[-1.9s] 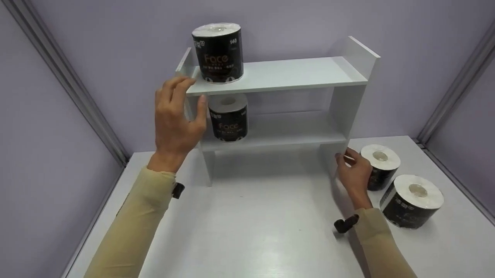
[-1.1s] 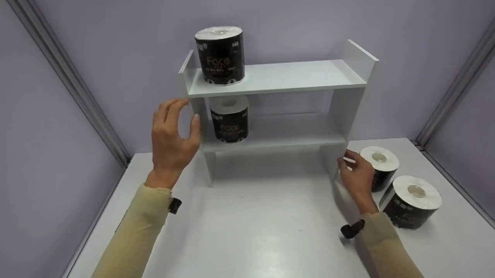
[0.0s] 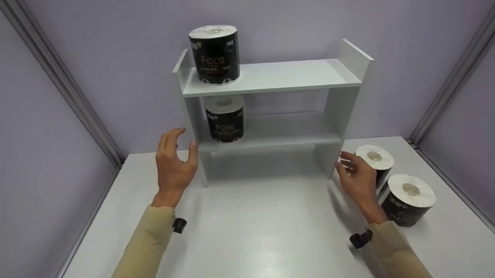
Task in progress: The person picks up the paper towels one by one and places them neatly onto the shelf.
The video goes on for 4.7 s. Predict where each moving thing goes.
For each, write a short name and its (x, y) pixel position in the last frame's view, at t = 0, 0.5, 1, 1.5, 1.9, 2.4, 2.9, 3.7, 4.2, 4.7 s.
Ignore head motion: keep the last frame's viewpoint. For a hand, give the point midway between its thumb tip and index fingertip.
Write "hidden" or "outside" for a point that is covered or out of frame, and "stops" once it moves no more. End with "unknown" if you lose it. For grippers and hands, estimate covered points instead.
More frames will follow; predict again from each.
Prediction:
left hand: (192, 134) (194, 142) (197, 149) (199, 155) (201, 161) (204, 165) stops
right hand: (338, 158) (339, 165) (341, 171) (345, 173) (349, 174) (360, 174) (368, 174) (380, 176) (391, 182) (399, 187)

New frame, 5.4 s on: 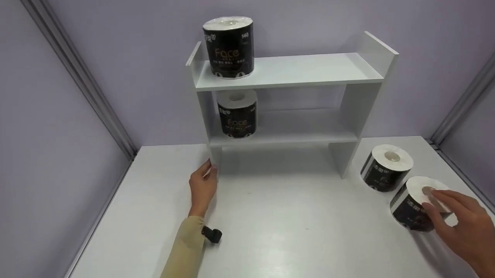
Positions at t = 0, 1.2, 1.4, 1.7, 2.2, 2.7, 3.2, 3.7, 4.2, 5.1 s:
paper roll in black wrapper: (421, 204) (421, 204) (421, 204) (421, 204) (421, 203) (422, 204) (423, 202) (419, 201) (414, 200) (405, 195)
right hand: (425, 194) (422, 202) (421, 202) (421, 203) (417, 202) (418, 203) (420, 201) (416, 202) (411, 201) (401, 196)

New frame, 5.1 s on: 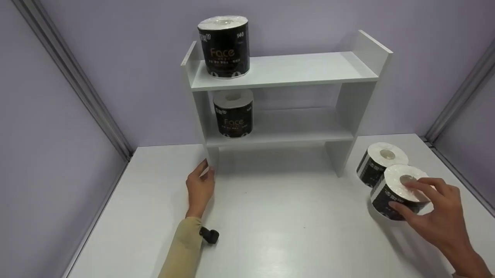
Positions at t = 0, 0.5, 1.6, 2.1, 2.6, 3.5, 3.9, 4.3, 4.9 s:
paper roll in black wrapper: (400, 192) (397, 191) (388, 187) (385, 185) (384, 183) (379, 180) (376, 178) (373, 177) (370, 176)
right hand: (397, 194) (394, 192) (386, 188) (382, 186) (382, 184) (376, 181) (373, 180) (370, 179) (367, 180)

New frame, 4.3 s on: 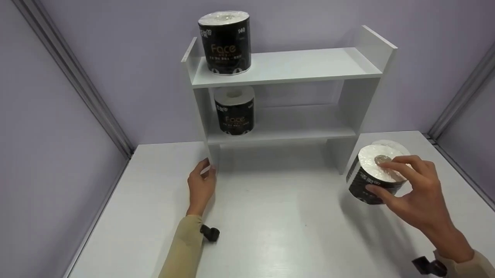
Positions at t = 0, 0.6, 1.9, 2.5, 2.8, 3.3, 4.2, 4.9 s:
paper roll in black wrapper: (376, 175) (373, 174) (360, 170) (356, 168) (355, 166) (355, 163) (353, 159) (351, 154)
right hand: (373, 176) (370, 177) (356, 173) (353, 171) (352, 169) (351, 166) (349, 162) (348, 157)

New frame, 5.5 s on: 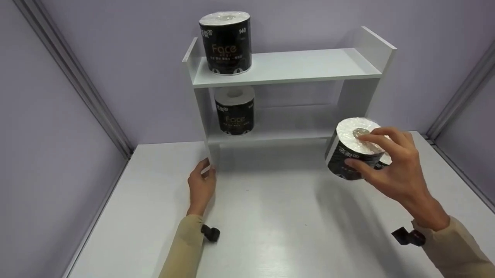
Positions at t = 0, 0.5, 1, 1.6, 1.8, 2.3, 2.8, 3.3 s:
paper roll in black wrapper: (354, 149) (352, 146) (349, 144) (349, 139) (349, 139) (347, 136) (345, 135) (341, 132)
right hand: (352, 151) (349, 149) (347, 146) (346, 142) (346, 141) (344, 138) (342, 135) (339, 132)

